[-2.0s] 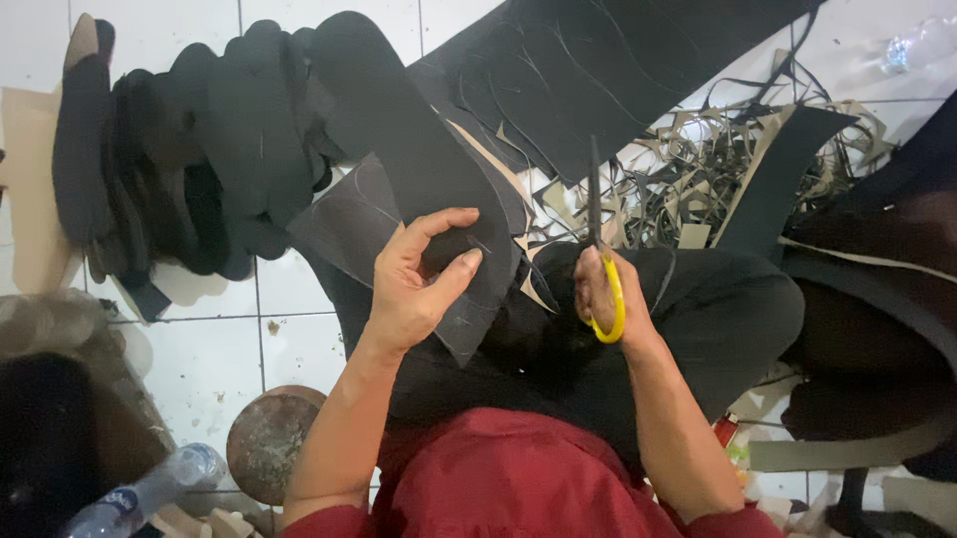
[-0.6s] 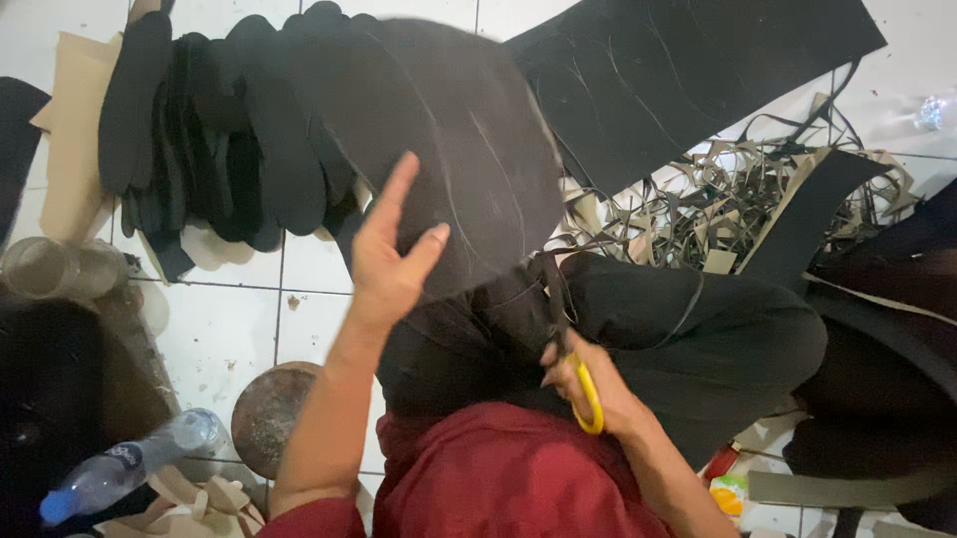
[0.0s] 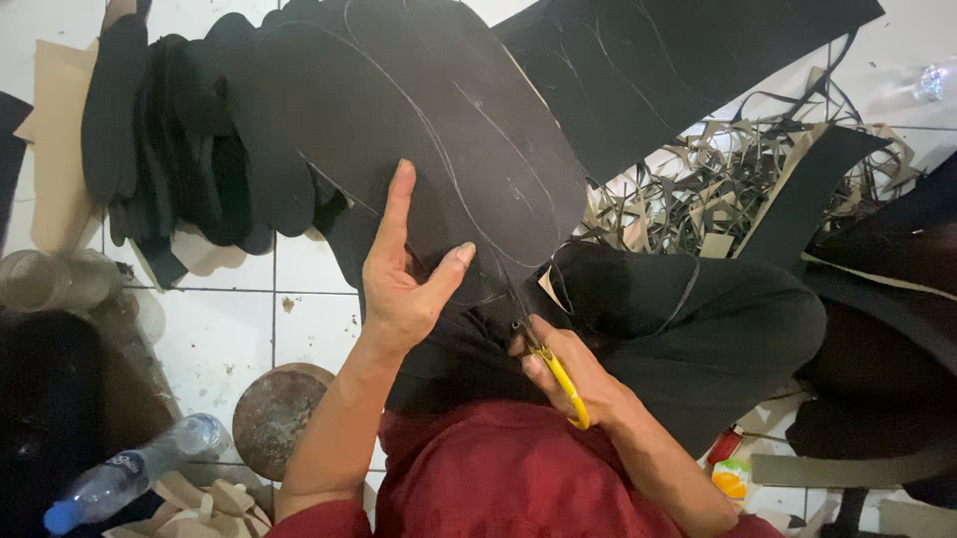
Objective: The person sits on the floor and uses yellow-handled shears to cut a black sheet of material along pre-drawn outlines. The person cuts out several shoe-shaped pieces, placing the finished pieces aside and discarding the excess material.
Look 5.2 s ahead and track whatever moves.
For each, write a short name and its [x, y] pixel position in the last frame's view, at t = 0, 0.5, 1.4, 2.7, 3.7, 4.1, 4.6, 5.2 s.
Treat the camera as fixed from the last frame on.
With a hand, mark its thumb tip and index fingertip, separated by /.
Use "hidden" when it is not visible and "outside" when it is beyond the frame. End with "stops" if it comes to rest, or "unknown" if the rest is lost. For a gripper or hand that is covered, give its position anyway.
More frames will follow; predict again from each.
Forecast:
yellow-handled shears: [535, 341] [540, 338] [539, 340] [487, 351] [514, 370] [540, 401] [520, 354] [531, 334]
small outlined black sheet with beige backing: [426, 142] [440, 149] [435, 165] [414, 234] [467, 191] [480, 192] [494, 183] [514, 187]
left hand: [463, 249]/[396, 167] [456, 247]/[427, 187] [473, 260]/[434, 181] [408, 281]/[373, 233] [409, 258]/[367, 186] [430, 271]/[386, 195] [427, 272]/[385, 194] [442, 287]/[415, 206]
right hand: [528, 361]/[517, 357] [530, 352]/[541, 363] [525, 342]/[533, 357] [464, 371]/[474, 383] [495, 392]/[497, 370] [499, 399]/[494, 356] [497, 357]/[515, 359] [521, 324]/[518, 338]

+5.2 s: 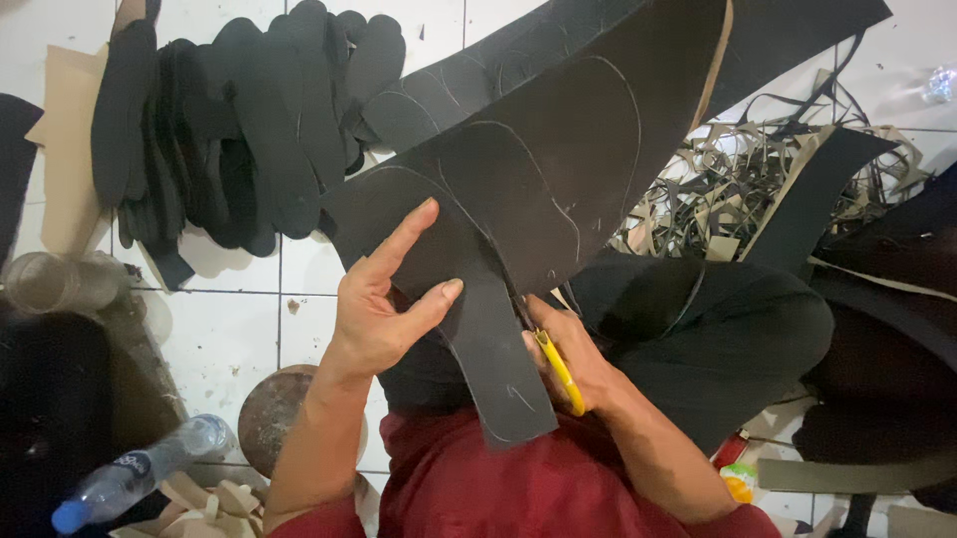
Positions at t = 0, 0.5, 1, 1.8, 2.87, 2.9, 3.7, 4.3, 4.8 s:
yellow-handled shears: [538, 335] [540, 326] [540, 313] [572, 290] [591, 306] [591, 306] [596, 294] [602, 302] [613, 283]
small outlined black sheet with beige backing: [523, 187] [483, 187] [489, 185] [588, 194] [667, 243] stops
black shoe-shaped cutout: hidden hidden [466, 297] [512, 309] [532, 291] [532, 290] [521, 305] [495, 314] [451, 250]
left hand: [451, 287]/[424, 207] [449, 294]/[432, 212] [466, 301]/[461, 221] [520, 310]/[541, 248] [544, 275]/[539, 217] [545, 275]/[539, 217] [540, 296]/[556, 241] [521, 300]/[548, 254] [433, 216]/[451, 150]
right hand: [529, 325]/[526, 339] [528, 331]/[539, 342] [533, 332]/[532, 333] [563, 294]/[555, 315] [581, 313]/[553, 305] [582, 311]/[552, 306] [584, 305]/[573, 303] [590, 313]/[595, 321] [595, 303]/[588, 319]

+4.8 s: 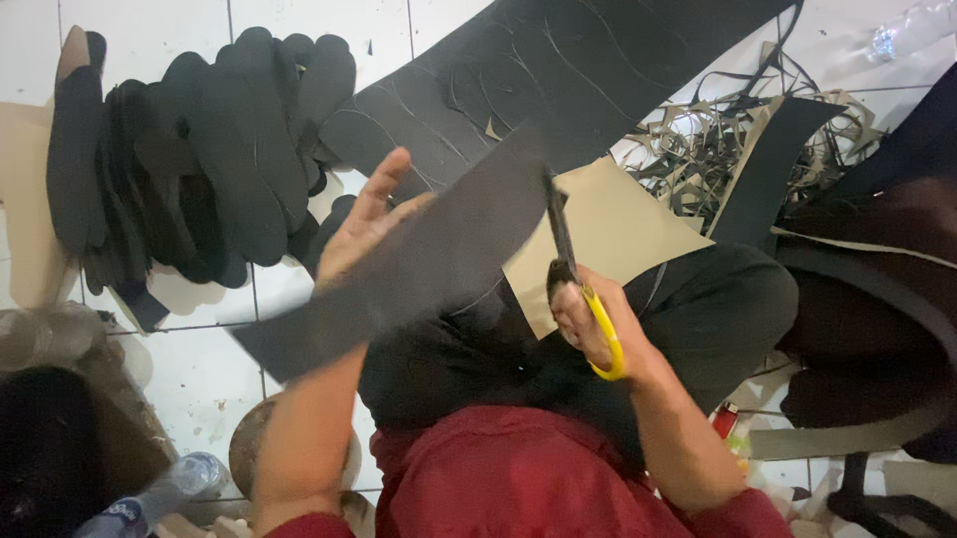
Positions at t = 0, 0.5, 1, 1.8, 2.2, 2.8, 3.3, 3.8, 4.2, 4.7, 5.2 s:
yellow-handled shears: [574, 276] [543, 285] [558, 290] [539, 280] [535, 287] [546, 292] [540, 300] [546, 298] [545, 298] stops
black shoe-shaped cutout: [411, 262] [378, 253] [379, 247] [383, 157] [369, 150] [382, 144] [393, 136] [420, 146] [422, 151] [448, 175] [445, 194]
left hand: [388, 230]/[400, 162] [468, 250]/[464, 226] [483, 253]/[471, 230] [457, 213]/[356, 197] [482, 233]/[436, 185] [478, 247]/[439, 191] [447, 230]/[425, 188] [474, 254]/[439, 189] [451, 247]/[431, 190] [473, 254]/[443, 184] [449, 227]/[422, 154]
right hand: [559, 298]/[555, 314] [531, 303]/[517, 305] [545, 299]/[531, 309] [527, 293]/[516, 311] [519, 299]/[511, 296] [536, 303]/[532, 317] [533, 314]/[544, 333] [536, 304]/[530, 315] [537, 310]/[543, 324] [534, 305]/[538, 307] [531, 311]/[535, 320]

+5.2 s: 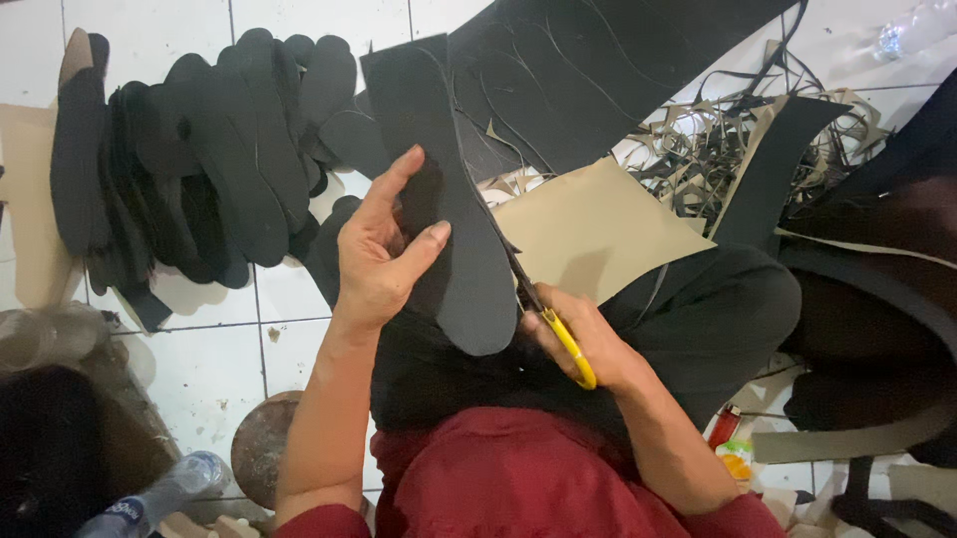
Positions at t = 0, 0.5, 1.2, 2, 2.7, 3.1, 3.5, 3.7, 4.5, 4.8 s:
yellow-handled shears: [538, 305] [557, 318] [568, 365] [561, 331] [552, 292] [554, 288] [569, 295] [575, 299] [591, 306] [588, 307]
black shoe-shaped cutout: [441, 197] [481, 240] [480, 268] [512, 300] [515, 328] [495, 335] [473, 340] [462, 341] [436, 344] [441, 347]
left hand: [446, 230]/[417, 157] [483, 257]/[456, 186] [468, 231]/[432, 161] [507, 268]/[480, 198] [516, 277]/[504, 223] [508, 286]/[504, 231] [495, 293]/[505, 244] [491, 294]/[505, 245] [471, 309]/[503, 270] [487, 316]/[522, 281]
right hand: [530, 314]/[534, 322] [529, 310]/[513, 308] [540, 343]/[546, 340] [532, 328]/[520, 297] [535, 290]/[515, 272] [543, 301]/[538, 307] [556, 306]/[562, 311] [563, 310]/[571, 317] [584, 319]/[606, 333] [581, 325]/[590, 329]

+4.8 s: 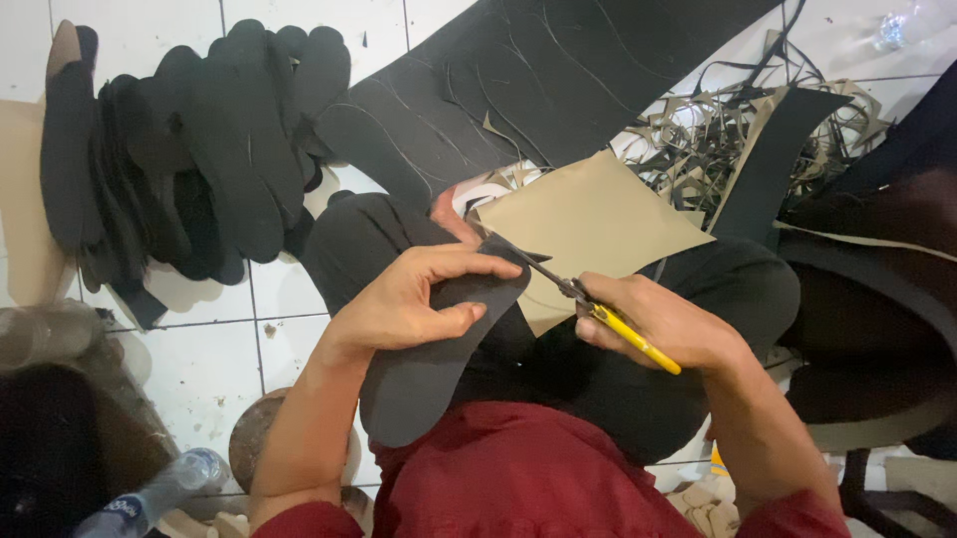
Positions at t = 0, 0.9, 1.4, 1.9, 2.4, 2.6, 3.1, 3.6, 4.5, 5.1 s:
yellow-handled shears: [586, 302] [560, 276] [534, 292] [540, 290] [547, 291] [549, 290] [562, 295] [590, 268] [638, 256] [676, 275]
small outlined black sheet with beige backing: [592, 229] [592, 229] [592, 229] [592, 229] [592, 229] [592, 229] [592, 229] [592, 229] [592, 229] [621, 226]
black shoe-shaped cutout: [437, 344] [392, 151] [375, 205] [370, 207] [355, 193] [353, 188] [352, 178] [378, 164] [219, 150] [219, 150]
left hand: [483, 312]/[518, 276] [441, 225]/[415, 186] [489, 228]/[466, 192] [487, 244]/[473, 218] [480, 237]/[471, 214] [478, 237]/[469, 212] [469, 248]/[461, 214] [449, 250]/[424, 203] [531, 333]/[518, 285] [552, 291]/[580, 253]
right hand: [578, 321]/[588, 324] [552, 288]/[543, 294] [503, 305]/[474, 261] [533, 298]/[509, 300] [542, 298]/[536, 311] [542, 301]/[543, 312] [554, 310]/[562, 319] [581, 279]/[590, 297] [616, 253]/[610, 271] [683, 263]/[645, 272]

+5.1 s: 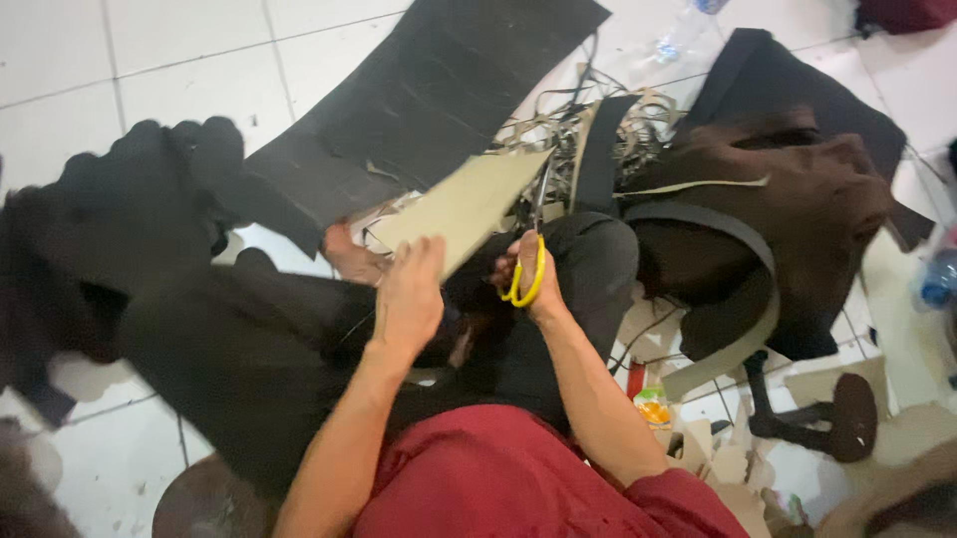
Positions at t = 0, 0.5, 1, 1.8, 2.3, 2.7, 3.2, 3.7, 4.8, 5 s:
yellow-handled shears: [531, 247] [575, 255] [577, 250] [550, 257] [558, 248] [547, 244] [516, 258] [536, 244] [459, 252] [455, 241]
small outlined black sheet with beige backing: [464, 209] [497, 248] [487, 265] [449, 252] [455, 250] [417, 228] [373, 243] [370, 233] [363, 277] [366, 271]
left hand: [427, 278]/[441, 241] [466, 379]/[462, 341] [490, 397]/[472, 356] [445, 292]/[422, 279] [444, 317]/[428, 286] [376, 287]/[364, 269] [341, 292]/[336, 267] [314, 314]/[291, 284] [189, 317]/[194, 307] [280, 301]/[261, 285]
right hand: [530, 233]/[509, 251] [536, 252]/[540, 233] [538, 259]/[535, 253] [506, 250]/[512, 236] [530, 242]/[519, 233] [512, 247]/[512, 235] [483, 260]/[504, 247] [495, 258]/[509, 236] [429, 283]/[442, 265] [426, 275]/[438, 261]

